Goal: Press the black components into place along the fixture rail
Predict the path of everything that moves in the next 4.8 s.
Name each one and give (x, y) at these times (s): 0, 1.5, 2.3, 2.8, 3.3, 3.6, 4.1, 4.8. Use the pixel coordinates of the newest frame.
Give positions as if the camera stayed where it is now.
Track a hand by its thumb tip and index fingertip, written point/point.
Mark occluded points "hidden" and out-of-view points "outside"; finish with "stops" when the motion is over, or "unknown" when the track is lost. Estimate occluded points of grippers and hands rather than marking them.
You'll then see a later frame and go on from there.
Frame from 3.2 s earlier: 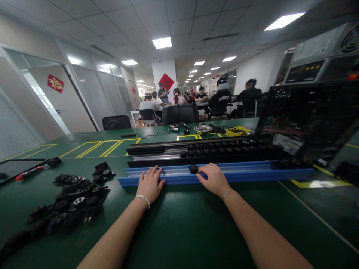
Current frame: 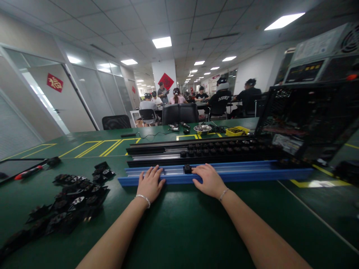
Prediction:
small black plastic component: (187, 169) (182, 169) (179, 169) (176, 169) (175, 169) (173, 169) (171, 169) (166, 169)
left hand: (163, 179)/(162, 169) (174, 189)/(178, 171) (187, 186)/(186, 168) (182, 184)/(182, 169) (181, 183)/(181, 169) (180, 183)/(180, 168) (177, 183)/(177, 169) (173, 181)/(171, 169)

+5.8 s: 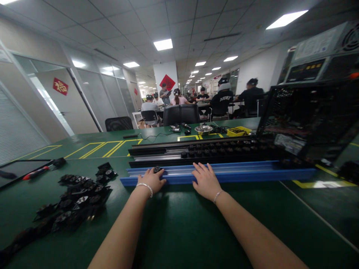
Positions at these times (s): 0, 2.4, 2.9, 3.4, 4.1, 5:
small black plastic component: (156, 170) hidden (136, 170) (134, 170) (130, 171) (123, 172)

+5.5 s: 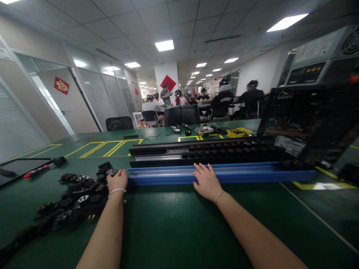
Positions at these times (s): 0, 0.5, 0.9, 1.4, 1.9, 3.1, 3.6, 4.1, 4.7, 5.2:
small black plastic component: (112, 176) (101, 181) (105, 186) stops
small black plastic component: (278, 166) (278, 166) (278, 166) (278, 166) (276, 166) (278, 165) hidden hidden (268, 164) (263, 164)
right hand: (195, 182)/(193, 176) (194, 181)/(192, 176) (228, 162)/(233, 153) (259, 164)/(285, 162) stops

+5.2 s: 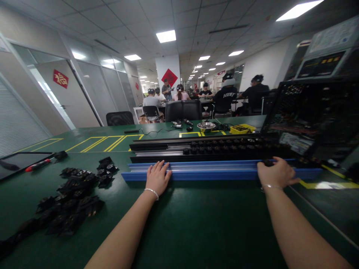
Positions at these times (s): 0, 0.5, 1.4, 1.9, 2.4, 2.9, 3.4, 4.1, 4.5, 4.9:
small black plastic component: (268, 162) (264, 162) (258, 162) (254, 163) (250, 163) (246, 163) (241, 163) (234, 163) (233, 163) (230, 163)
right hand: (261, 163)/(272, 158) (257, 162)/(265, 158) (252, 162)/(260, 158) (249, 162)/(256, 157) (244, 163)/(251, 157) (241, 163)/(247, 157) (236, 163)/(242, 157) (230, 164)/(235, 157) stops

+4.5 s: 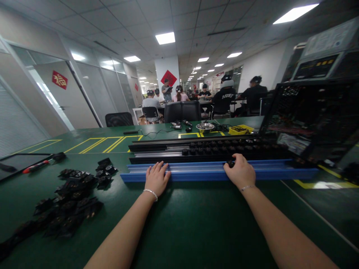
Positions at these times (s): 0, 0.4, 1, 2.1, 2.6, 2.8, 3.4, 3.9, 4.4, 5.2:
small black plastic component: (231, 164) (229, 164) (224, 164) (220, 164) (218, 164) (217, 164) (211, 165) (207, 165) (203, 166) (196, 166)
right hand: (229, 163)/(232, 156) (227, 163)/(231, 157) (222, 164)/(224, 158) (217, 164)/(218, 158) (215, 165)/(217, 159) (215, 166)/(216, 161) (210, 168)/(210, 162) (208, 169)/(209, 163) (203, 172)/(202, 164) (200, 174)/(197, 164)

